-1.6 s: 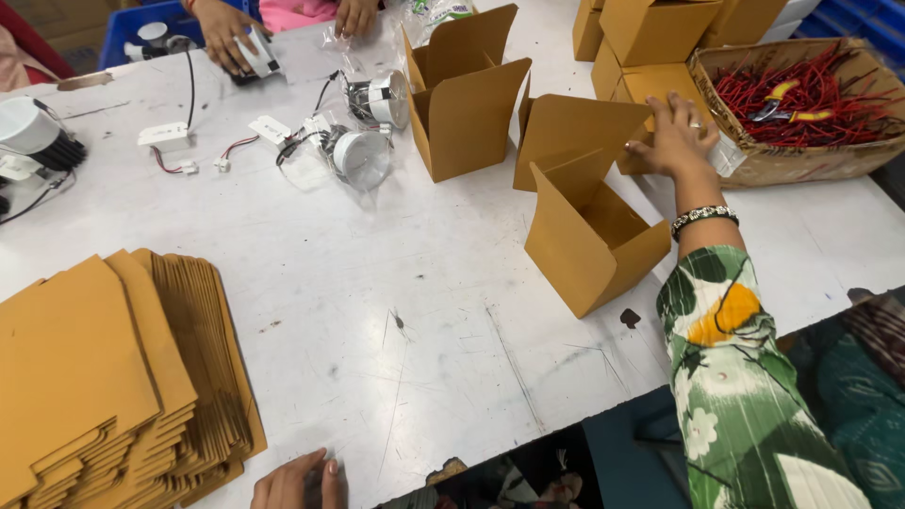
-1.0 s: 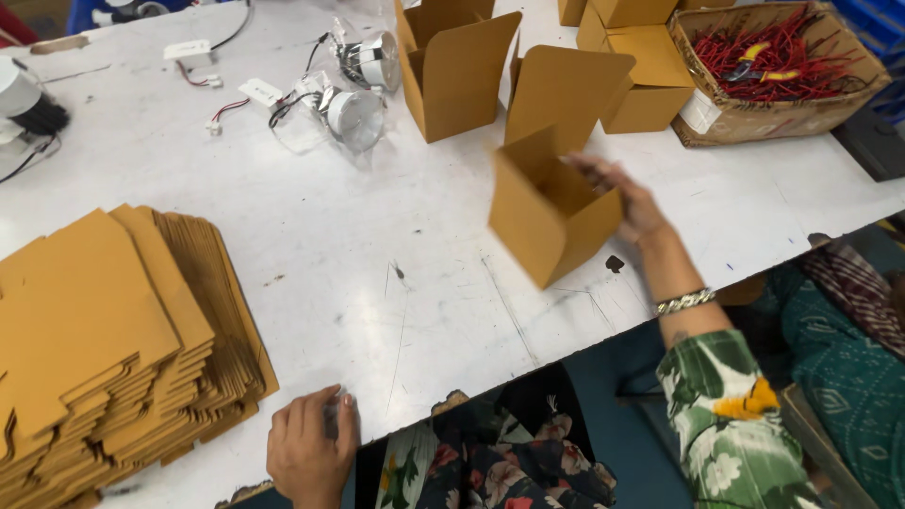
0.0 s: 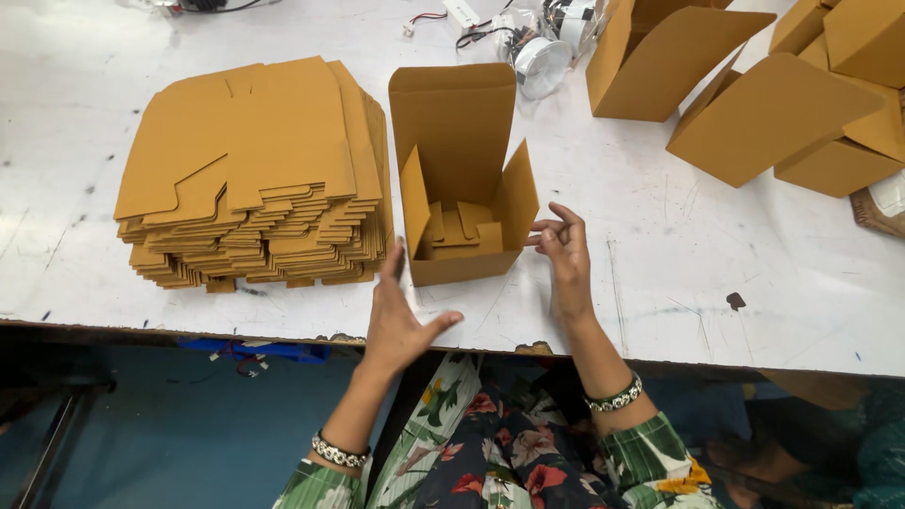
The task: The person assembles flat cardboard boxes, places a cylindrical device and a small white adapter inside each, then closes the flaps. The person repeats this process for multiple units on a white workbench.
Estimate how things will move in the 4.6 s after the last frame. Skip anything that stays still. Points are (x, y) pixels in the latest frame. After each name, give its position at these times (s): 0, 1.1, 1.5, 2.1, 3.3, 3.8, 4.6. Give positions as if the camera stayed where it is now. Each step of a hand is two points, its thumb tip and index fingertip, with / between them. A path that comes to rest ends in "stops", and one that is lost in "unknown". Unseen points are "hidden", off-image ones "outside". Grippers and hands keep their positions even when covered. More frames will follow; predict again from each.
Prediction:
brown cardboard box: (464, 226) (464, 226) (464, 226) (464, 226) (464, 226) (503, 246) (515, 250)
plastic-wrapped cylindrical light: (537, 61) (561, 83) (589, 187) (589, 210) (493, 201) (531, 202) (512, 232)
small white wired adapter: (461, 11) (509, 31) (513, 66) (536, 82) (503, 323) (551, 302) (569, 296)
left hand: (464, 316)/(394, 244) (459, 288)/(405, 240) (442, 288)/(392, 245) (450, 289)/(402, 245) (437, 221)/(423, 195) (470, 262)/(456, 242) (478, 275)/(466, 253)
right hand: (544, 231)/(549, 204) (545, 102)/(549, 88) (578, 190)/(615, 143) (550, 194)/(574, 166) (503, 186)/(542, 126) (557, 163)/(568, 139) (530, 245)/(494, 190)

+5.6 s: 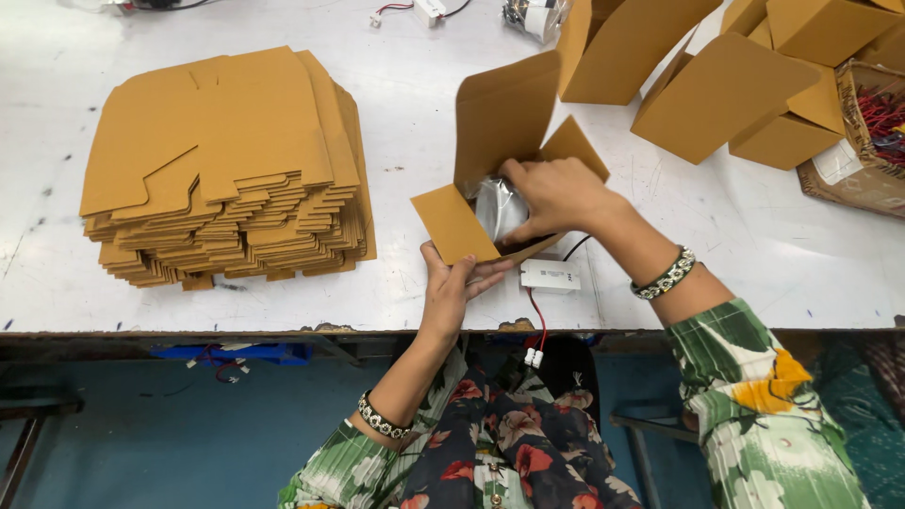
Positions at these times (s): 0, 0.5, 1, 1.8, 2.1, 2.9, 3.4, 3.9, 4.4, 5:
brown cardboard box: (509, 215) (511, 216) (532, 218) stops
plastic-wrapped cylindrical light: (509, 208) (506, 212) (526, 215) stops
small white wired adapter: (550, 276) (550, 276) (550, 276) (570, 285) (574, 146) (536, 167) (547, 166) (555, 162) (540, 177) (541, 164)
left hand: (467, 251)/(456, 244) (470, 252)/(460, 240) (504, 244)/(473, 202) (488, 240)/(486, 227) (513, 205)/(510, 183) (482, 207)/(481, 187) (534, 176)/(533, 155) (543, 164)/(546, 153) (525, 164)/(541, 156) (530, 156)/(541, 149)
right hand: (507, 243)/(512, 175) (500, 246)/(506, 180) (530, 215)/(539, 160) (594, 303)/(592, 275) (578, 156)/(597, 137) (540, 158)/(563, 157) (614, 169)/(624, 147) (588, 184)/(593, 178) stops

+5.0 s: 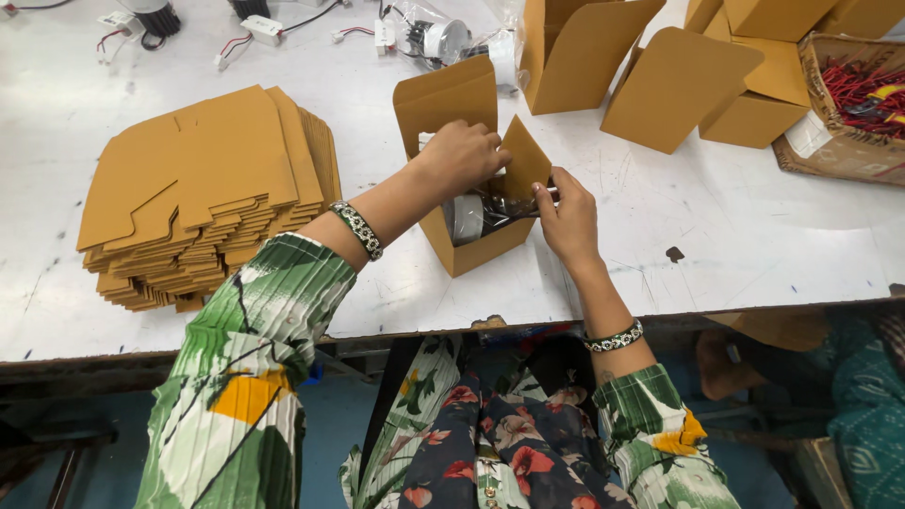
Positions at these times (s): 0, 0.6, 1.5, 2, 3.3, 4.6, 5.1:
brown cardboard box: (484, 215) (461, 216) stops
plastic-wrapped cylindrical light: (479, 215) (477, 218) (463, 218) (456, 222) (443, 217) (416, 218) (416, 218)
small white wired adapter: (496, 170) (480, 134) (481, 142) (481, 135) (476, 164) (471, 182) (472, 192)
left hand: (485, 163)/(495, 156) (484, 149)/(472, 126) (477, 155)/(473, 135) (476, 150)/(471, 127) (460, 169)/(469, 154) (452, 180)/(470, 164) (446, 197)/(458, 191)
right hand: (537, 184)/(544, 182) (474, 232)/(471, 193) (462, 200)/(476, 197) (463, 244)/(440, 205) (463, 233)/(450, 208) (493, 226)/(492, 205) (514, 227)/(515, 207)

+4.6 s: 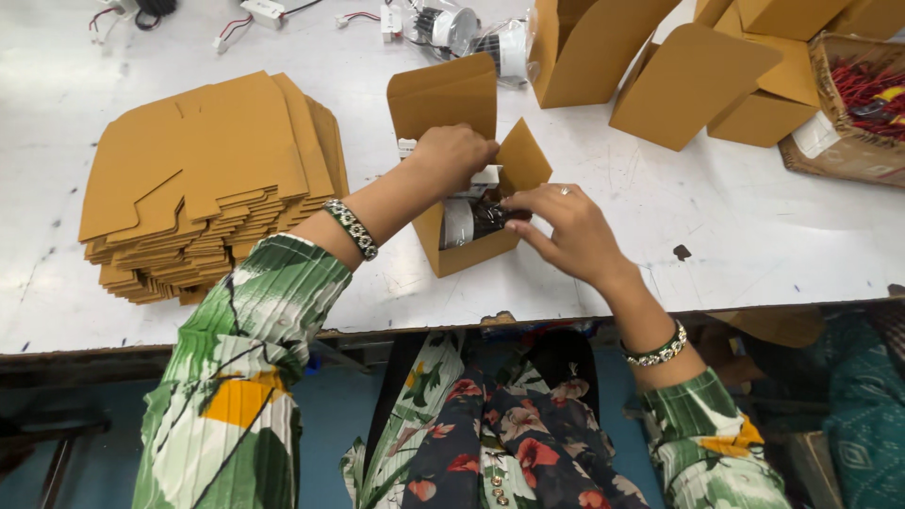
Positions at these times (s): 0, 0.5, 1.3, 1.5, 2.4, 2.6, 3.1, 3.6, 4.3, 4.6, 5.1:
brown cardboard box: (471, 216) (475, 219) (459, 222) (461, 223) (460, 221) (460, 221) (460, 221) (452, 227) (467, 222) (468, 223) (481, 230)
small white wired adapter: (482, 178) (482, 188) (447, 179) (447, 179) (461, 188) (459, 190) hidden hidden hidden hidden hidden
left hand: (463, 175)/(481, 160) (455, 192)/(467, 187) (406, 218)/(424, 204) (422, 242)/(414, 228) (426, 200)/(421, 194) (419, 173)/(410, 153) (472, 201)/(470, 199) (423, 188)/(429, 161) (456, 208)/(428, 165) (452, 195)/(431, 167) (465, 196)/(451, 160)
right hand: (509, 224)/(508, 203) (530, 226)/(532, 205) (484, 263)/(498, 237) (486, 269)/(500, 235) (479, 204)/(468, 183) (488, 223)/(485, 215) (568, 173)/(559, 174) (468, 203)/(467, 165) (490, 205)/(498, 167) (492, 206)/(499, 170) (510, 206)/(517, 175)

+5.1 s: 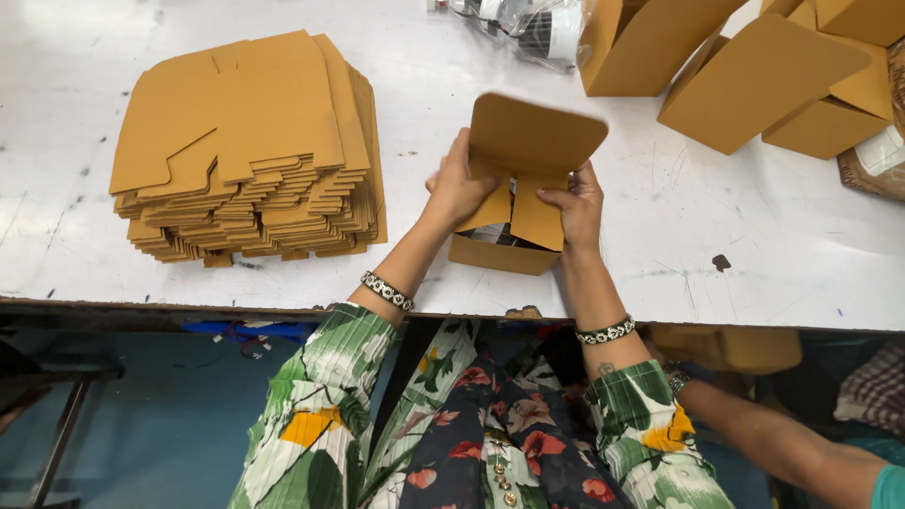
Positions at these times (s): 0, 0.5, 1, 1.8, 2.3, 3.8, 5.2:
brown cardboard box: (511, 215) (511, 219) (510, 218) (518, 214) (518, 208) (526, 200) outside
left hand: (496, 179)/(485, 139) (465, 258)/(489, 215) (478, 253)/(493, 215) (470, 251)/(486, 232) (477, 251)/(486, 237) (546, 191)/(541, 166) (591, 307)/(582, 271)
right hand: (542, 192)/(553, 161) (568, 218)/(546, 202) (517, 276)/(523, 201) (539, 256)/(526, 240) (514, 264)/(527, 249) (517, 262)/(527, 253) outside

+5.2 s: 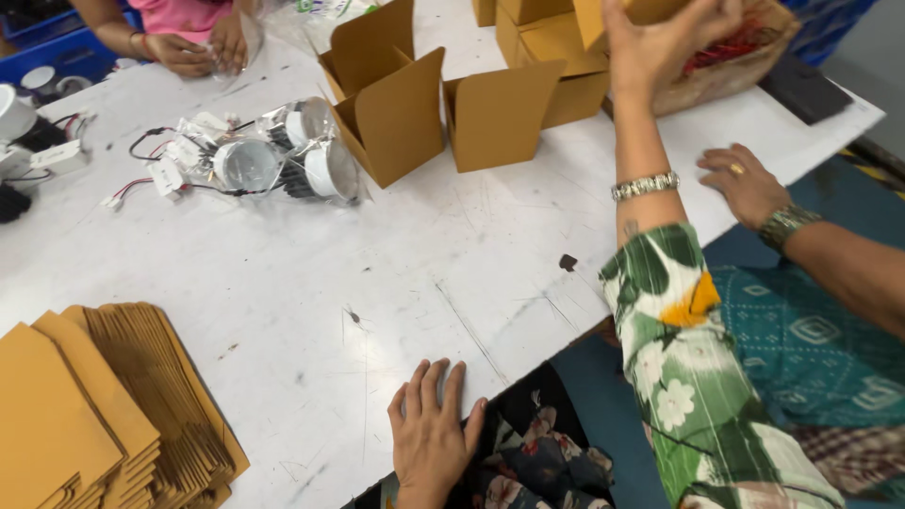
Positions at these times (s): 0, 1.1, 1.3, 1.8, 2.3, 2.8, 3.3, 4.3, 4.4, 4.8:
brown cardboard box: (633, 14) (555, 77) stops
brown cardboard box: (498, 119) (501, 227) (511, 243) (477, 272) (418, 351) (385, 352) (337, 392) (332, 375) stops
plastic-wrapped cylindrical light: (320, 173) (320, 173) (320, 173) (320, 173) (320, 173) (320, 173) (320, 173) (320, 173) (320, 173) (354, 252)
small white wired adapter: hidden hidden hidden hidden hidden hidden outside outside outside (88, 360)
left hand: (480, 398)/(454, 365) (479, 402)/(452, 366) (480, 402)/(453, 366) (473, 432)/(433, 386) (346, 384)/(306, 360) (339, 462)/(243, 414) (347, 471)/(223, 423) (342, 458)/(214, 413) stops
right hand: (688, 163)/(698, 138) (491, 196)/(500, 147) (514, 243)/(527, 201) (508, 265)/(508, 240) (453, 325)/(470, 318) (458, 312)/(445, 297) (402, 246)/(382, 265) (366, 209)/(308, 197) (377, 233)/(354, 242) (347, 281)/(357, 261)

